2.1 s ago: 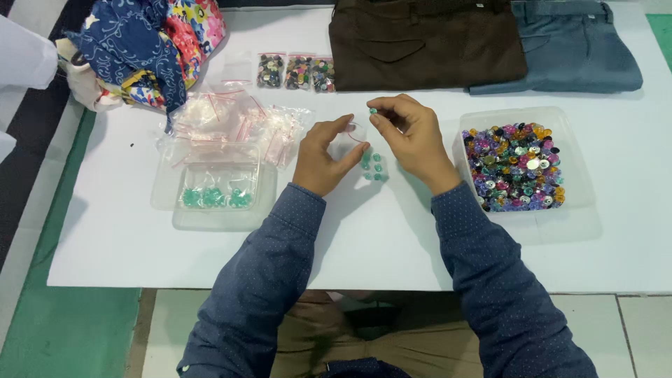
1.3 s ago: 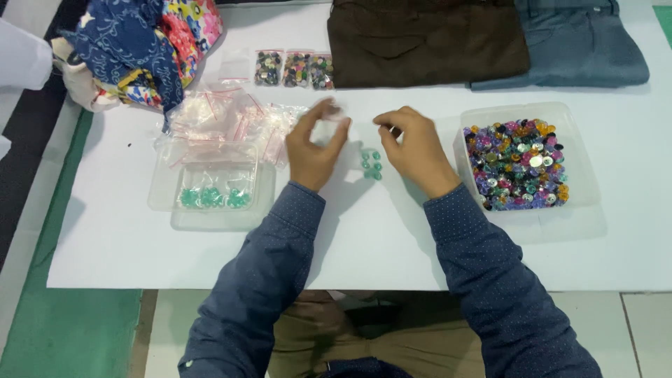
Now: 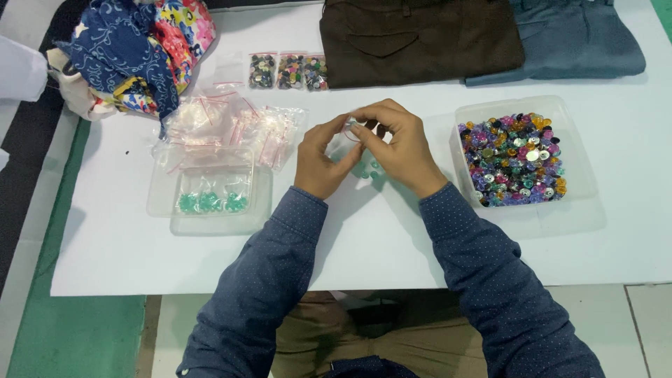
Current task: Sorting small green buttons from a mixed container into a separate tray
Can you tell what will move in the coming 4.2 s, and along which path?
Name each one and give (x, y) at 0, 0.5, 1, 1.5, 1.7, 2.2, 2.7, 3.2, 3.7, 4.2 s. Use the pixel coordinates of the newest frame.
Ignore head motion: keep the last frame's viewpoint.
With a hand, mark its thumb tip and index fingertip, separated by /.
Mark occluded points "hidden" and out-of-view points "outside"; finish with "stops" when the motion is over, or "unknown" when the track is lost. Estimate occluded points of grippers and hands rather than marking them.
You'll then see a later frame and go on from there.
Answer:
small clear zip bag: (344, 140) (322, 126) (330, 133) (345, 140) (345, 140) (322, 123) (332, 136) (348, 142) (348, 134) (361, 141)
small green button: (362, 165) (362, 165) (359, 164) (374, 117) (353, 124) hidden hidden hidden hidden hidden
left hand: (364, 146)/(348, 115) (345, 126)/(326, 102) (352, 134)/(337, 110) (366, 145)/(348, 114) (366, 149)/(348, 118) (345, 125)/(323, 100) (354, 138)/(335, 111) (366, 149)/(349, 119) (359, 139)/(348, 113) (344, 131)/(329, 103)
right hand: (351, 124)/(351, 116) (379, 149)/(361, 138) (377, 166)/(364, 166) (371, 121)/(365, 110) (360, 131)/(349, 115) (376, 137)/(371, 130) (372, 173)/(363, 165) (364, 125)/(359, 115) (378, 120)/(371, 114) (357, 146)/(363, 132)

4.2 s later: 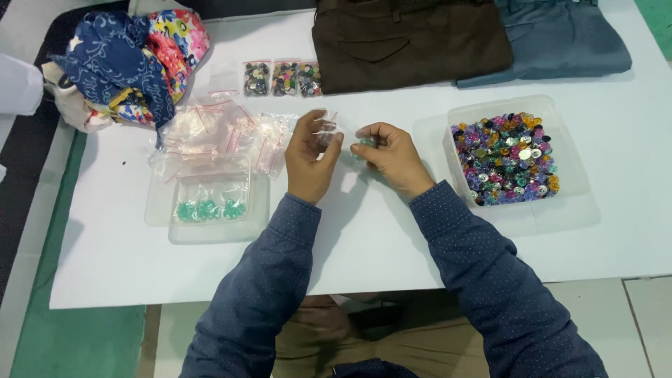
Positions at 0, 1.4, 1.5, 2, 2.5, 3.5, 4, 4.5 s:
small clear zip bag: (355, 144) (243, 158) (226, 167) (231, 188) (240, 197) stops
left hand: (338, 135)/(323, 108) (222, 192)/(216, 186) (207, 199)/(207, 197) (218, 210)/(215, 214) (225, 205)/(221, 203) (459, 179)/(464, 165) (484, 157)/(488, 148) (483, 156)/(495, 142)
right hand: (352, 149)/(357, 136) (248, 151)/(242, 135) (229, 160)/(219, 144) (240, 174)/(228, 168) (241, 191)/(240, 179) (513, 194)/(510, 173) (549, 171)/(542, 163) (532, 170)/(522, 157)

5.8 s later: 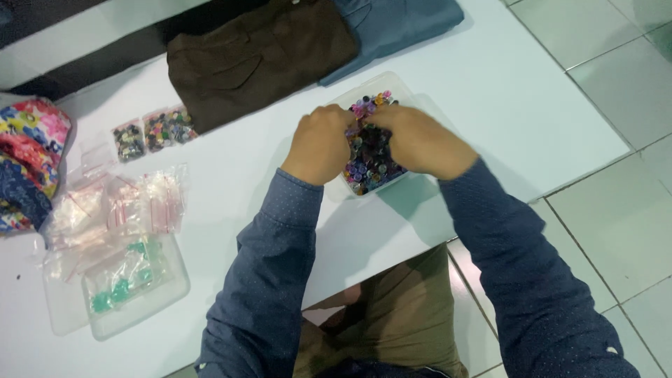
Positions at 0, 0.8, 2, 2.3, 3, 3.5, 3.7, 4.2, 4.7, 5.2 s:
left hand: (335, 129)/(351, 125) (325, 130)/(342, 123) (330, 121)/(345, 105) (362, 105)/(367, 101) (343, 107)/(352, 96) (331, 105)/(336, 90) (339, 111)/(345, 96) (366, 133)/(374, 133) (360, 136)/(369, 136) (358, 129)/(365, 110)
right hand: (392, 134)/(366, 121) (365, 170)/(364, 168) (366, 137)/(365, 134) (366, 114)/(362, 106) (382, 131)/(372, 124) (348, 146)/(338, 139) (373, 123)/(364, 120) (416, 109)/(394, 87) (423, 122)/(404, 103) (419, 115)/(405, 105)

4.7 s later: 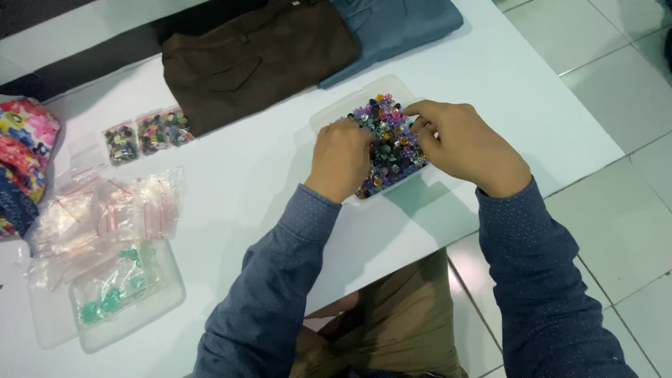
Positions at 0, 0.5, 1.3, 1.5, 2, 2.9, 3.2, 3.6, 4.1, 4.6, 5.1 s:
small green button: hidden hidden hidden hidden hidden hidden hidden (312, 150) (234, 183) (242, 185) (243, 184)
small green button: hidden hidden hidden hidden hidden hidden hidden (334, 139) (252, 178) (256, 179) (258, 178)
left hand: (361, 144)/(369, 145) (359, 138)/(366, 119) (352, 129)/(357, 111) (353, 131)/(358, 113) (358, 133)/(364, 116) (356, 140)/(360, 126) (358, 144)/(363, 125) (314, 159)/(312, 147) (235, 189)/(233, 181) (241, 190)/(239, 181) (263, 200)/(262, 192)
right hand: (426, 131)/(406, 113) (421, 124)/(406, 115) (384, 136)/(373, 125) (396, 127)/(386, 123) (383, 127)/(371, 120) (386, 129)/(385, 126) (383, 133)/(378, 129) (339, 146)/(334, 138) (254, 185)/(246, 180) (253, 187)/(248, 177) (301, 223)/(292, 212)

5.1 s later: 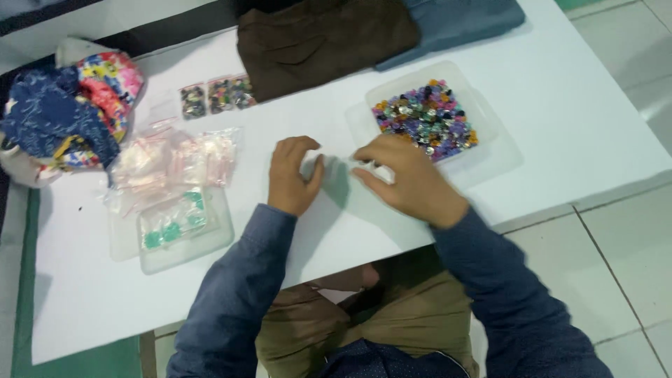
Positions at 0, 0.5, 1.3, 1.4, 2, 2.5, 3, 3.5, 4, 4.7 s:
left hand: (318, 157)/(319, 148) (428, 170)/(418, 164) (408, 134)/(421, 121) (411, 139)/(428, 128) (404, 121)/(417, 102) (400, 98)/(425, 76) (384, 97)/(409, 62) (402, 102)/(421, 94) (399, 105)/(419, 92) (409, 109)/(427, 103)
right hand: (357, 171)/(350, 161) (422, 195)/(444, 159) (446, 136)/(436, 127) (453, 140)/(438, 132) (445, 131)/(423, 119) (405, 152)/(420, 172) (411, 150)/(398, 153) (447, 118)/(438, 95) (440, 110)/(423, 92) (488, 84)/(475, 56)

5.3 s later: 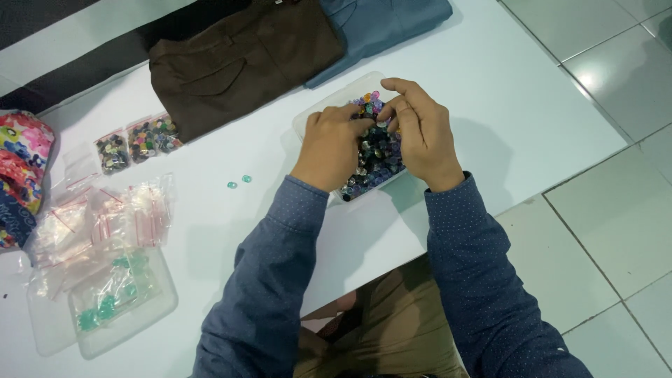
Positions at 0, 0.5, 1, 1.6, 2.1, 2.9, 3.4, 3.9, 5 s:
left hand: (350, 134)/(370, 127) (336, 154)/(344, 130) (349, 195)/(348, 166) (347, 143)/(338, 125) (328, 148)/(333, 134) (332, 136)/(330, 143) (346, 148)/(343, 151) (342, 141)/(342, 142) (342, 147)/(342, 148)
right hand: (404, 102)/(381, 82) (376, 143)/(376, 155) (388, 130)/(360, 124) (389, 116)/(363, 118) (392, 108)/(364, 117) (360, 131)/(361, 132) (378, 166)/(356, 158) (374, 146)/(353, 130) (354, 123)/(347, 116)

